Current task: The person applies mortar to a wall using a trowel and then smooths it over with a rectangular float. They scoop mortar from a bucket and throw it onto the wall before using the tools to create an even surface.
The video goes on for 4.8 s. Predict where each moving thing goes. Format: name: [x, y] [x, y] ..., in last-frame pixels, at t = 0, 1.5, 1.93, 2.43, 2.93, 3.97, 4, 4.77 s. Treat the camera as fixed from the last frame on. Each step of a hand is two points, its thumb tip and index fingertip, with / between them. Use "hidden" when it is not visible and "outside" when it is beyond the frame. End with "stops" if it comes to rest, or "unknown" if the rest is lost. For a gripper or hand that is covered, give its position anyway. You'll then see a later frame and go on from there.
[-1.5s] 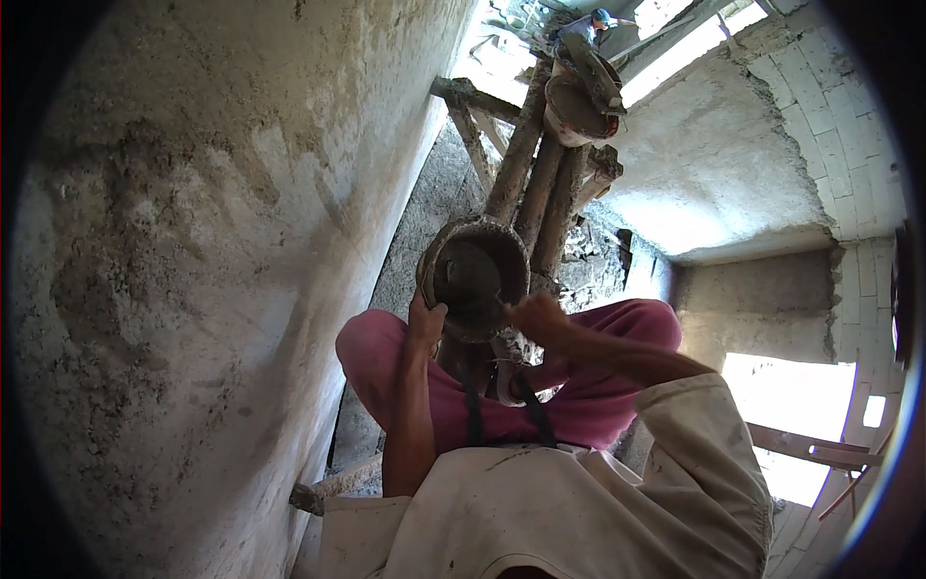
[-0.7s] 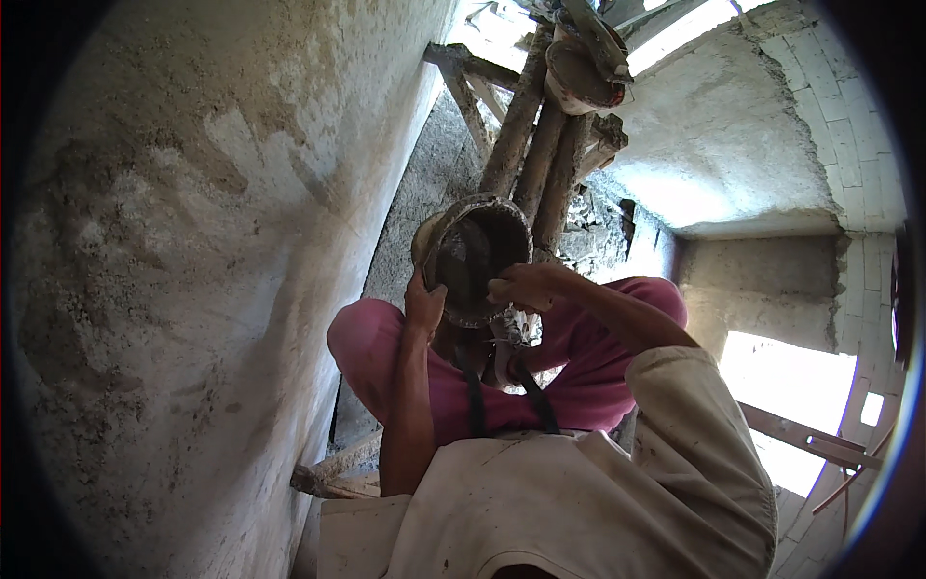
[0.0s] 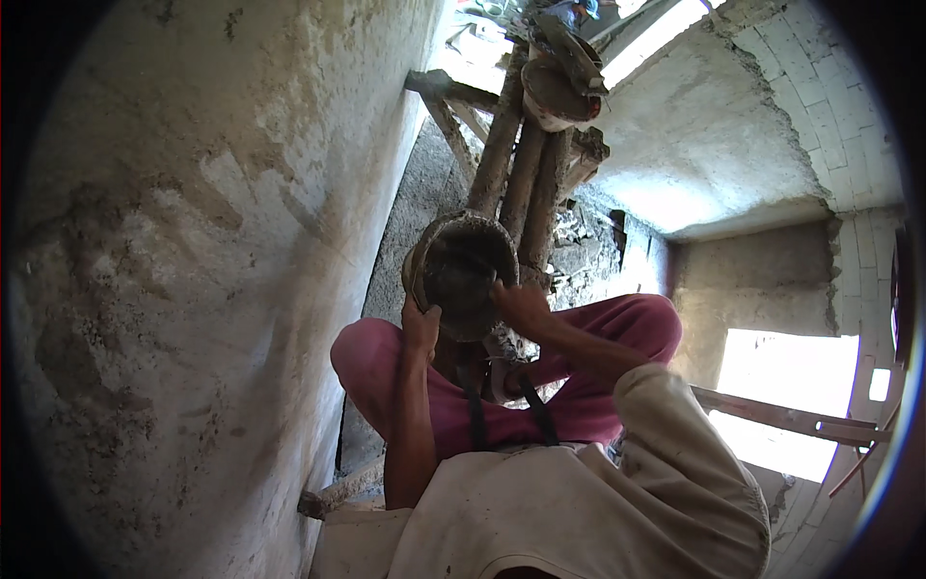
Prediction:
wooden-handled trowel: [476, 271] [475, 233] [462, 291] [468, 295] [466, 272] [530, 234] [542, 223] hidden
right hand: [497, 297]/[500, 288] [505, 260]/[502, 245] [481, 326]/[485, 327] [495, 326]/[493, 315] [485, 309]/[488, 302] [576, 284]/[567, 252] [593, 284]/[585, 251] unknown

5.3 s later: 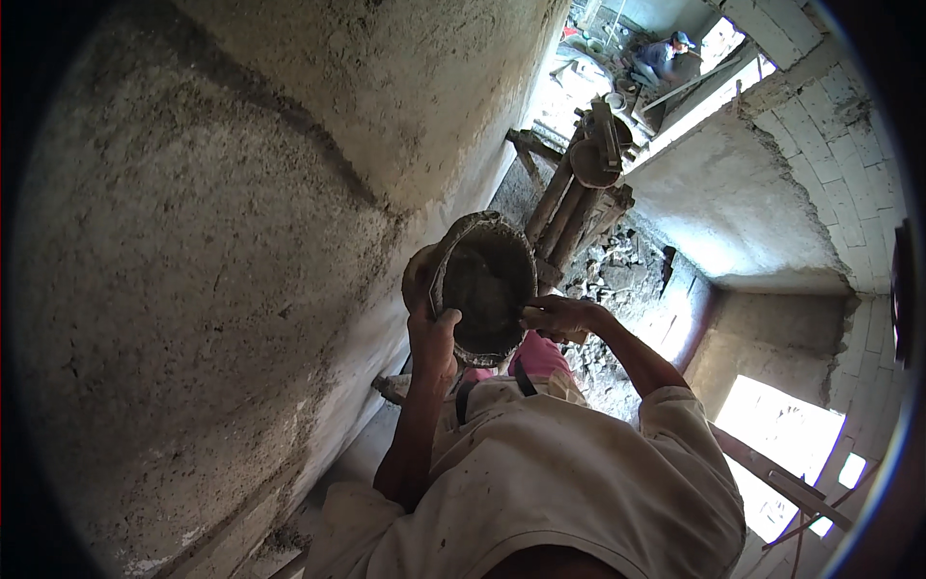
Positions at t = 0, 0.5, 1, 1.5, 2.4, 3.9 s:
mortar-caked black bucket: [475, 288] [474, 291] [443, 274] [419, 315] [393, 347] [424, 280]
wooden-handled trowel: [496, 307] [486, 308] [664, 150] hidden [440, 299] hidden
left hand: [455, 313]/[436, 273] [438, 323]/[418, 284] [409, 301]/[395, 275] [399, 344]/[383, 326] [374, 378]/[358, 347] [397, 325]/[393, 308]
right hand: [522, 323]/[530, 326] [513, 341]/[508, 341] [680, 235]/[646, 228] unknown

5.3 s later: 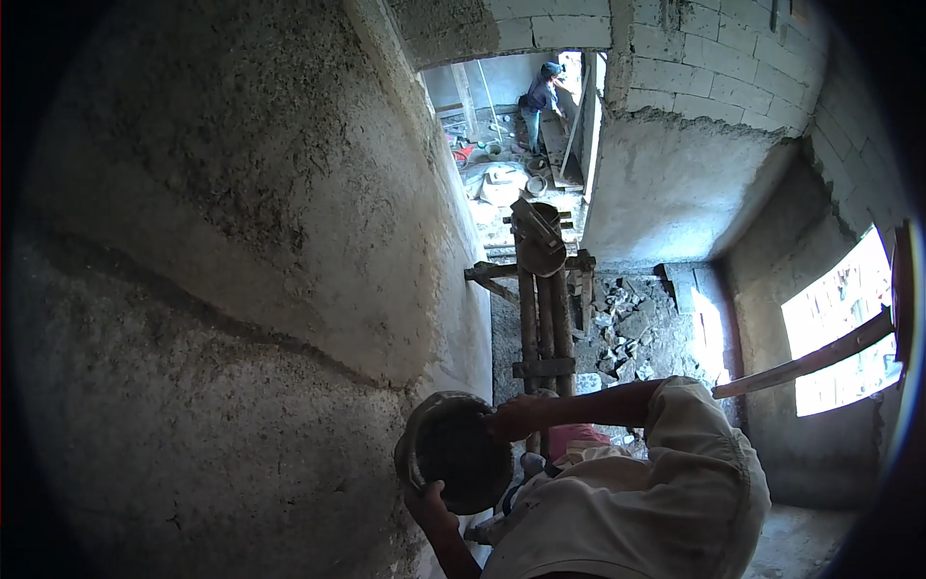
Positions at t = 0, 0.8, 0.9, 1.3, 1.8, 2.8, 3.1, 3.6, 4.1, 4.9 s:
mortar-caked black bucket: [454, 452] [437, 424] [430, 427] [419, 466] [429, 496] [463, 466] [470, 468] [462, 478] [464, 473] [467, 466]
wooden-handled trowel: [467, 421] [457, 424] [456, 398] outside hidden [465, 463] [478, 451] [469, 465] [470, 460] [471, 448]
left hand: [441, 486]/[422, 465] [422, 455]/[412, 446] [419, 452]/[405, 443] [421, 499]/[405, 492] [434, 521]/[412, 513] [452, 512]/[442, 498] [456, 512]/[448, 501] [444, 513]/[425, 498] [453, 514]/[437, 498] [449, 504]/[442, 494]
right hand: [495, 434]/[497, 429] [504, 421]/[502, 441] [508, 397]/[501, 417] outside [119, 460]/[97, 420] [506, 475]/[496, 458] [520, 471]/[516, 455] [509, 482]/[502, 466] [511, 477]/[505, 462] [505, 458]/[491, 446]

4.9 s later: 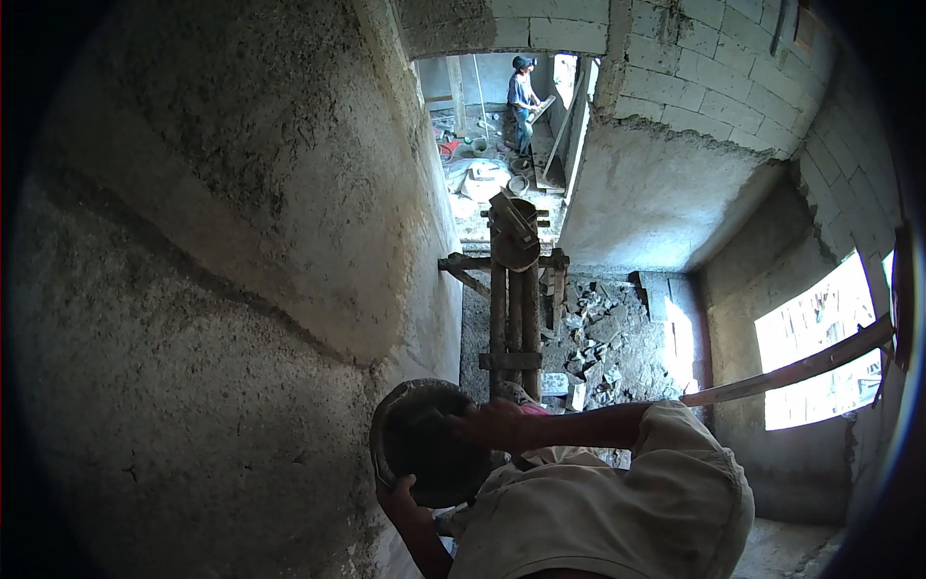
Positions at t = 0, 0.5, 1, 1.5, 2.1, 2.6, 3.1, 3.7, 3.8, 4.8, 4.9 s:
mortar-caked black bucket: [430, 443] [434, 432] [441, 422] [460, 423] [410, 390] [395, 418] [395, 445] [393, 435] [398, 430] [411, 394] [392, 400]
wooden-handled trowel: [435, 426] [444, 414] [465, 388] [484, 425] [429, 400] [612, 77] hidden [407, 395] [418, 392] [428, 410] [404, 409]
left hand: [409, 480]/[403, 470] [413, 473]/[406, 464] [419, 462]/[412, 446] [437, 457]/[420, 422] [392, 427]/[378, 413] [397, 471]/[382, 459] [392, 501]/[373, 494] [382, 467]/[360, 444] [387, 463]/[366, 438] [392, 428]/[369, 409] [377, 432]/[357, 414]
right hand: [469, 437]/[455, 425] [479, 432]/[465, 413] [480, 412]/[479, 395] [504, 433]/[508, 442] [476, 408]/[474, 424] [553, 136]/[568, 133] [190, 539]/[156, 494] [460, 419]/[455, 402] [453, 414]/[452, 401] [466, 422]/[473, 429] [450, 408]/[453, 425]

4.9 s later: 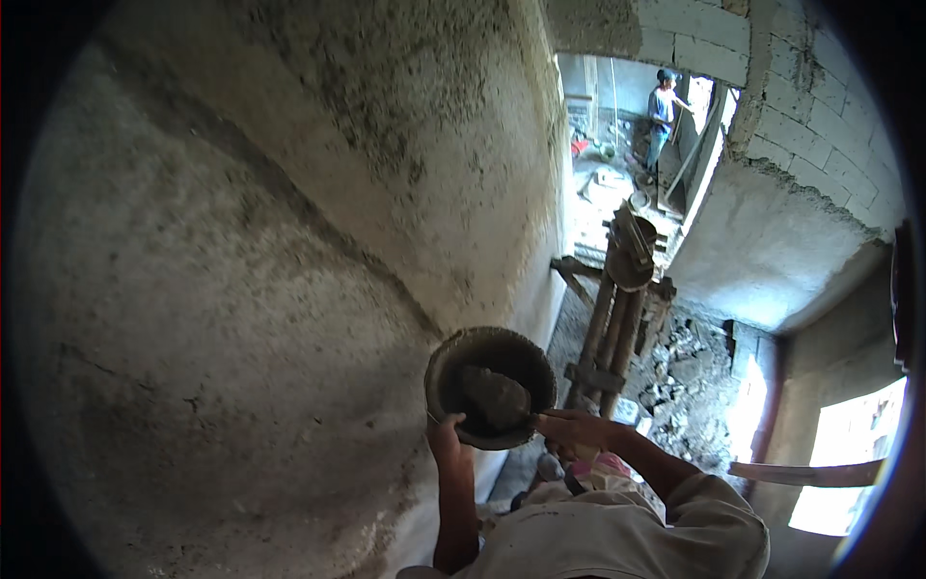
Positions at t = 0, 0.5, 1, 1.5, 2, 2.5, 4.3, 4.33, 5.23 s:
mortar-caked black bucket: [491, 386] [473, 417] [448, 453] [471, 443] [520, 427] [528, 406] [459, 424] [462, 420] [468, 400]
wooden-handled trowel: [502, 401] [786, 82] [103, 412] [494, 441] [535, 419] [530, 426] [461, 403] [465, 402] [469, 401]
left hand: [466, 414]/[451, 389] [443, 461]/[437, 451] [443, 502]/[422, 489] [445, 480]/[436, 465] [489, 451]/[486, 416] [490, 424]/[483, 399] [431, 470]/[412, 442] [432, 467]/[413, 439] [441, 446]/[415, 415]
right hand: [547, 414]/[542, 430] [711, 139]/[717, 140] [207, 475]/[188, 415] [539, 459]/[532, 442] [560, 426]/[562, 426] [561, 444]/[557, 457] [530, 428]/[506, 404] [532, 430]/[509, 405] [540, 430]/[523, 405]

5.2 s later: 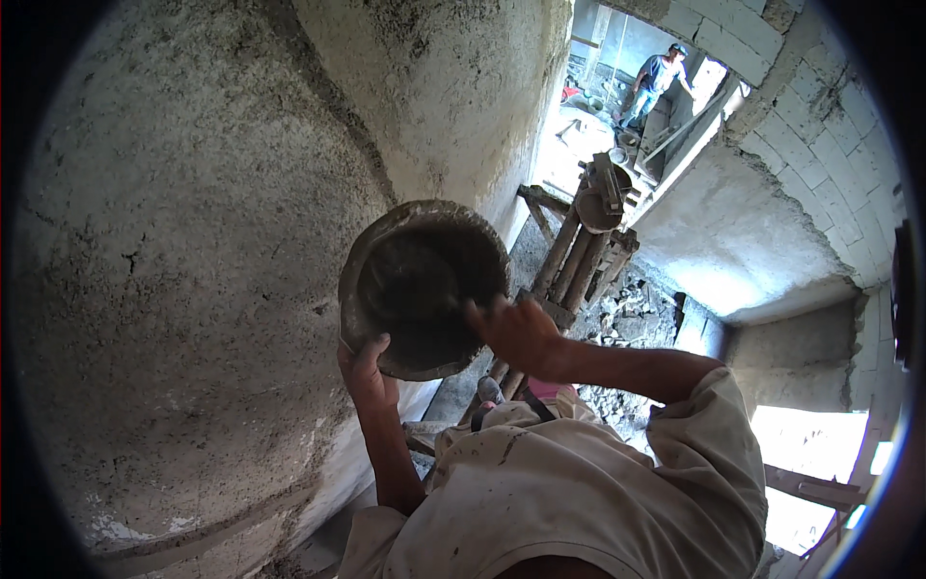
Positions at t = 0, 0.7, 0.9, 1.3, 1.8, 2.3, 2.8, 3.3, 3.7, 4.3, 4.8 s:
mortar-caked black bucket: [424, 289] [431, 290] [434, 290] [435, 285] [435, 283] [437, 285] [448, 280] [436, 284] [436, 289] [497, 310] [465, 269]
wooden-handled trowel: [424, 292] [445, 274] [450, 280] [451, 264] [456, 270] [453, 280] [459, 259] [427, 293] [471, 238] [502, 338] [484, 287]
left hand: [390, 340]/[364, 303] [404, 337]/[380, 303] [406, 337]/[381, 303] [409, 332]/[382, 300] [409, 331]/[386, 304] [408, 334]/[383, 305] [410, 332]/[386, 300] [402, 333]/[380, 301] [411, 333]/[388, 302] [467, 337]/[458, 295] [429, 293]/[417, 272]
right hand: [498, 333]/[481, 304] [504, 318]/[490, 287] [508, 321]/[491, 291] [493, 318]/[489, 287] [487, 323]/[493, 306] [485, 323]/[493, 306] [483, 314]/[490, 298] [474, 336]/[473, 314] [501, 286]/[510, 275] [540, 335]/[536, 357] [531, 311]/[520, 333]

